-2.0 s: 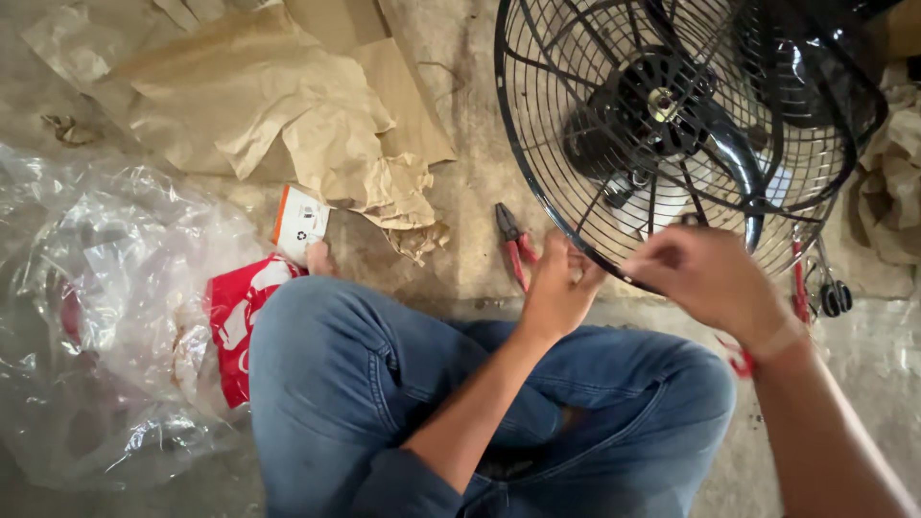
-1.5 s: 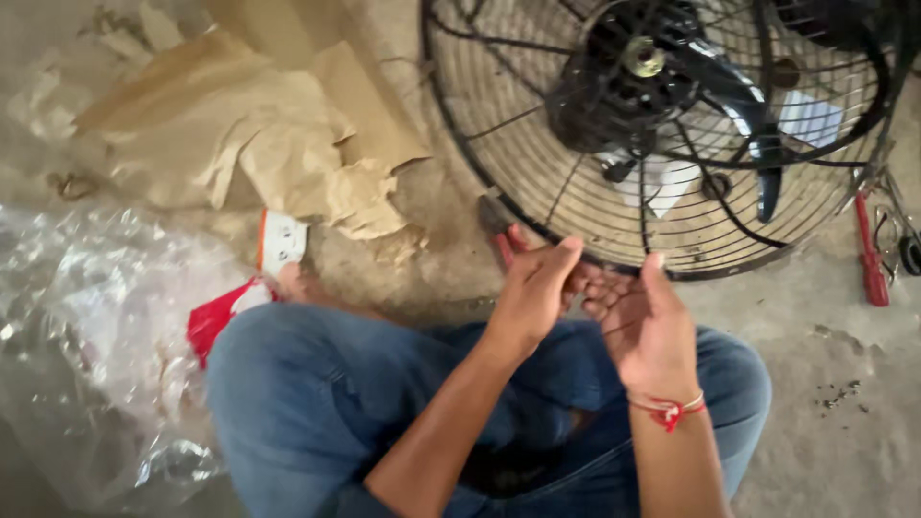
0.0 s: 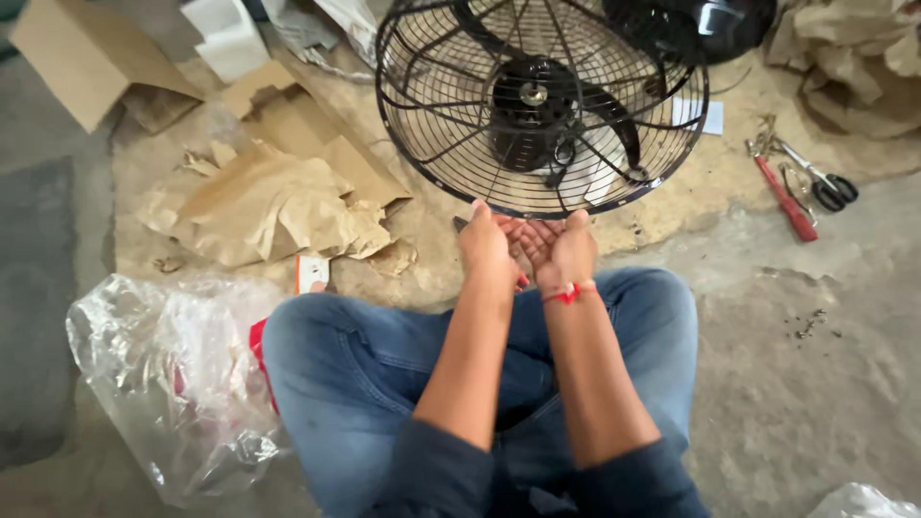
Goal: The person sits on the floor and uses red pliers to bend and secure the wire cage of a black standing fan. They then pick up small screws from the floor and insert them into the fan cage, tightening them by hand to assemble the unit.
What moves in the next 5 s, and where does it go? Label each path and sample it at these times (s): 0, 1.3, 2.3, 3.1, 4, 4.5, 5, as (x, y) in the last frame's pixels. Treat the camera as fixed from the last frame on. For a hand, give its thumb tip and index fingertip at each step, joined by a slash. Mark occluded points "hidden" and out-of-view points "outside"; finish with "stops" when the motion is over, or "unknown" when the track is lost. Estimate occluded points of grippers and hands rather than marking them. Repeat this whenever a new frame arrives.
left hand: (479, 204)/(508, 214) (479, 229)/(501, 238) (519, 266)/(512, 242) (527, 249)/(529, 231) (531, 234)/(529, 222) (468, 205)/(462, 169) (406, 172)/(405, 169)
right hand: (581, 211)/(543, 219) (560, 226)/(539, 228) (569, 270)/(582, 235) (547, 255)/(555, 240) (540, 236)/(551, 223) (607, 221)/(629, 191) (754, 134)/(749, 132)

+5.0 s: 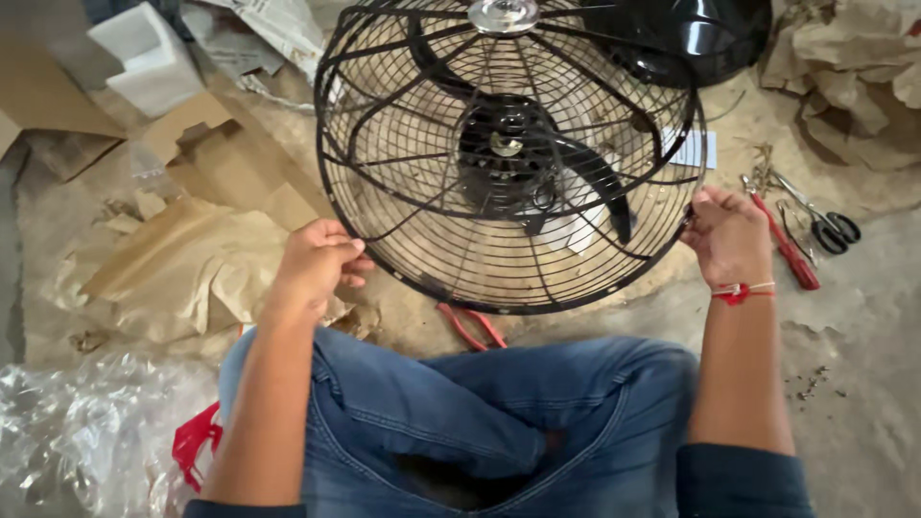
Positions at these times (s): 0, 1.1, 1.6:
black wire front fan grille with silver hub: (505, 65) (512, 62) (530, 53)
left hand: (359, 243)/(358, 238) (364, 121)/(336, 100) (304, 151)/(288, 111)
right hand: (701, 194)/(697, 192) (658, 116)/(691, 103) (718, 150)/(742, 121)

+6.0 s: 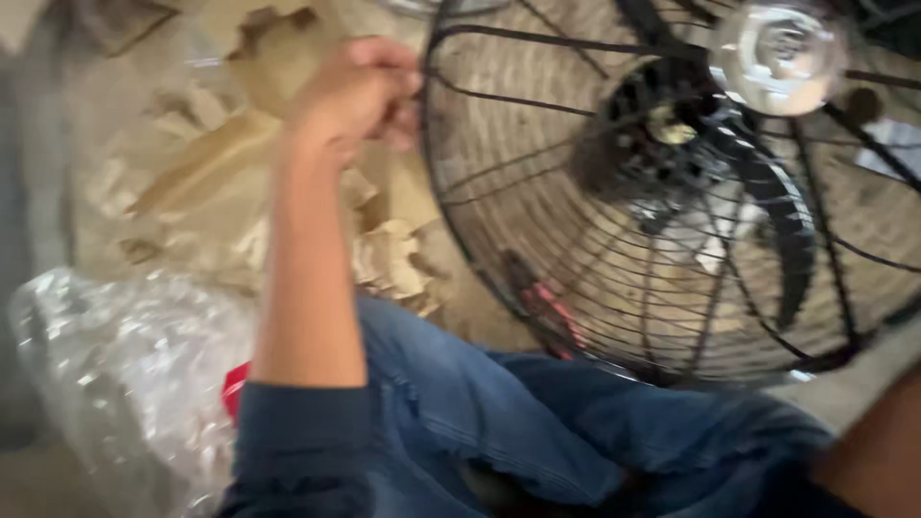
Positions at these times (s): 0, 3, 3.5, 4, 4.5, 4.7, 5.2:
black wire front fan grille with silver hub: (741, 108) (659, 107) (638, 142) (625, 166) (615, 163) (616, 160) (606, 155)
small metal screw: hidden hidden (735, 364) (737, 355) (739, 349) (739, 350) (710, 346)
left hand: (414, 83)/(416, 75) (533, 407)/(533, 379) (639, 355)/(648, 369) (594, 344)/(594, 339) (604, 356)/(601, 363) (643, 381)/(620, 373) (618, 299)/(630, 268)

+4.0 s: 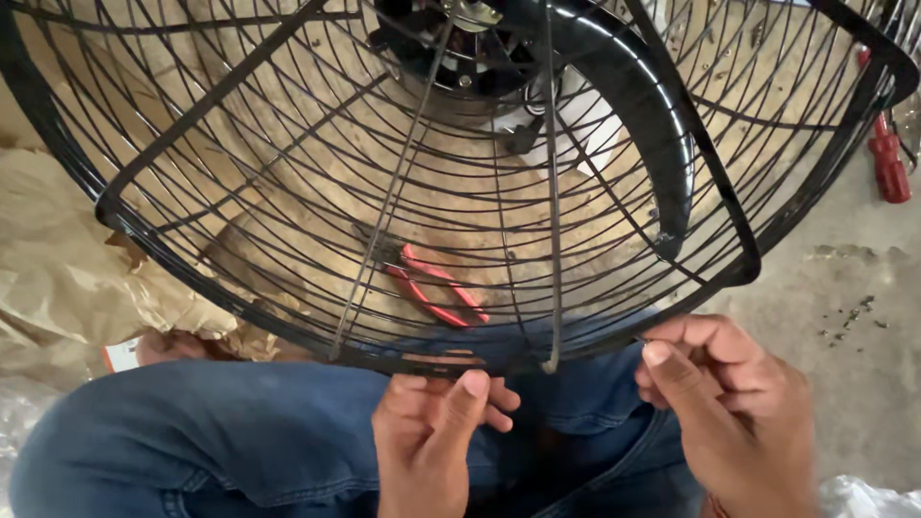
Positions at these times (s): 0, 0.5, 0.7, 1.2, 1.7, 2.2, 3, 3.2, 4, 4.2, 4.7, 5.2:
black wire front fan grille with silver hub: (460, 122) (443, 121) (444, 117) (428, 111) (427, 118) (429, 114) (473, 77) stops
small metal screw: (640, 340) (642, 333) (641, 336) (609, 341) (619, 348) (614, 346) hidden hidden hidden hidden hidden hidden
left hand: (473, 376)/(475, 361) (489, 385)/(490, 387) (535, 432)/(506, 424) (471, 361)/(479, 309) (479, 365)/(486, 318) (482, 355)/(490, 311) (523, 412)/(532, 313) (559, 445)/(582, 391) (522, 425)/(530, 392) (523, 452)/(530, 426) outside outside
right hand: (657, 349)/(652, 339) (662, 336)/(654, 337) (666, 334)/(653, 338) (640, 346)/(626, 341) (645, 346)/(634, 348) (643, 340)/(650, 327) (750, 368)/(735, 336) (914, 422)/(913, 408) (828, 371)/(830, 372) (835, 366)/(834, 369) outside (613, 393)/(603, 396)

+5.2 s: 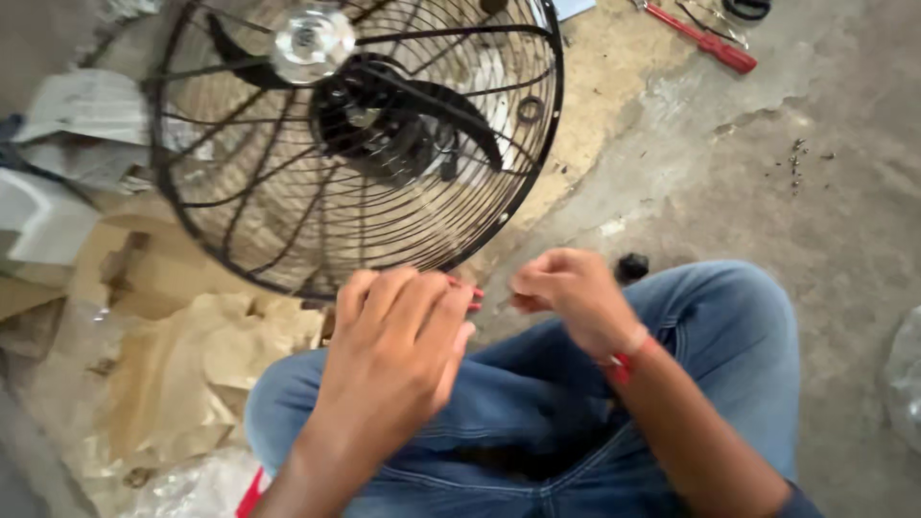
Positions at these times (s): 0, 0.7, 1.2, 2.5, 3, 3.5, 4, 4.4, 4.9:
black wire front fan grille with silver hub: (334, 101) (323, 68) (316, 64) (324, 40) (327, 42) (334, 37) (331, 34) (330, 34) (321, 34)
small metal screw: hidden (476, 236) (482, 231) (487, 222) (485, 228) (490, 224) (491, 222) (488, 225) (485, 227)
left hand: (467, 338)/(467, 289) (482, 241)/(493, 213) (473, 226)/(480, 213) (474, 225)/(486, 208) (475, 230)/(485, 215) (480, 230)/(487, 217) (478, 228)/(488, 214) (480, 228)/(487, 210) (477, 236)/(483, 208)
right hand: (521, 277)/(522, 285) (488, 232)/(485, 227) (492, 225)/(489, 225) (496, 220)/(492, 219) (495, 223)/(501, 221) (496, 220)/(494, 215) (498, 216)/(498, 216) (493, 216)/(488, 211) (488, 220)/(481, 214)

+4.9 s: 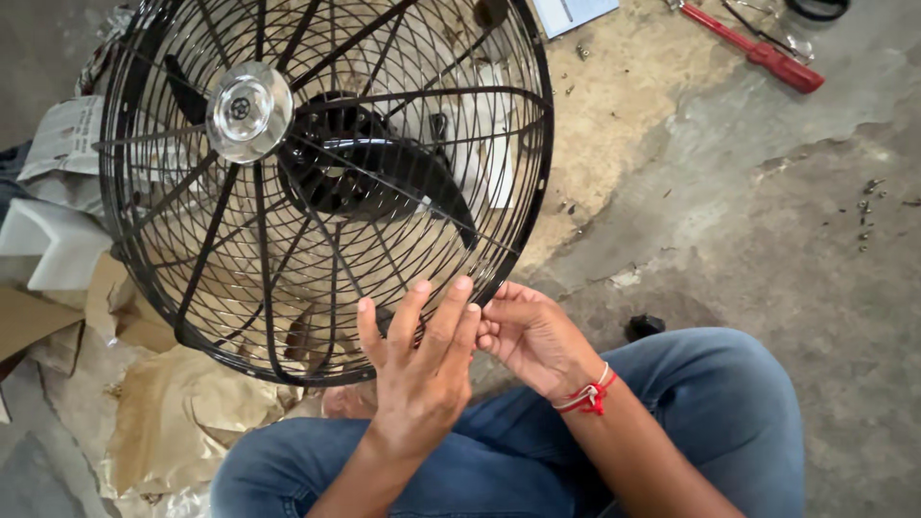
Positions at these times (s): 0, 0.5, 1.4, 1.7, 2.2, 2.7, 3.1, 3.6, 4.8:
black wire front fan grille with silver hub: (295, 144) (297, 152) (305, 161) (305, 165) (305, 167) (310, 167) (309, 168) (312, 166) (348, 238)
small metal screw: (482, 309) (481, 312) (481, 312) (479, 311) (479, 311) (481, 310) (480, 311) (478, 309) (489, 289)
left hand: (465, 334)/(470, 304) (466, 332)/(472, 304) (464, 327)/(474, 308) (464, 325)/(473, 308) (464, 327)/(474, 308) (466, 324)/(475, 303) (466, 323)/(474, 306) (465, 322)/(473, 309) (482, 296)/(515, 267)
right hand: (485, 301)/(477, 295) (486, 303)/(477, 294) (491, 302)/(484, 295) (486, 305)/(479, 297) (486, 307)/(478, 295) (486, 304)/(478, 288) (488, 305)/(486, 293) (487, 303)/(484, 292) (499, 294)/(497, 281)

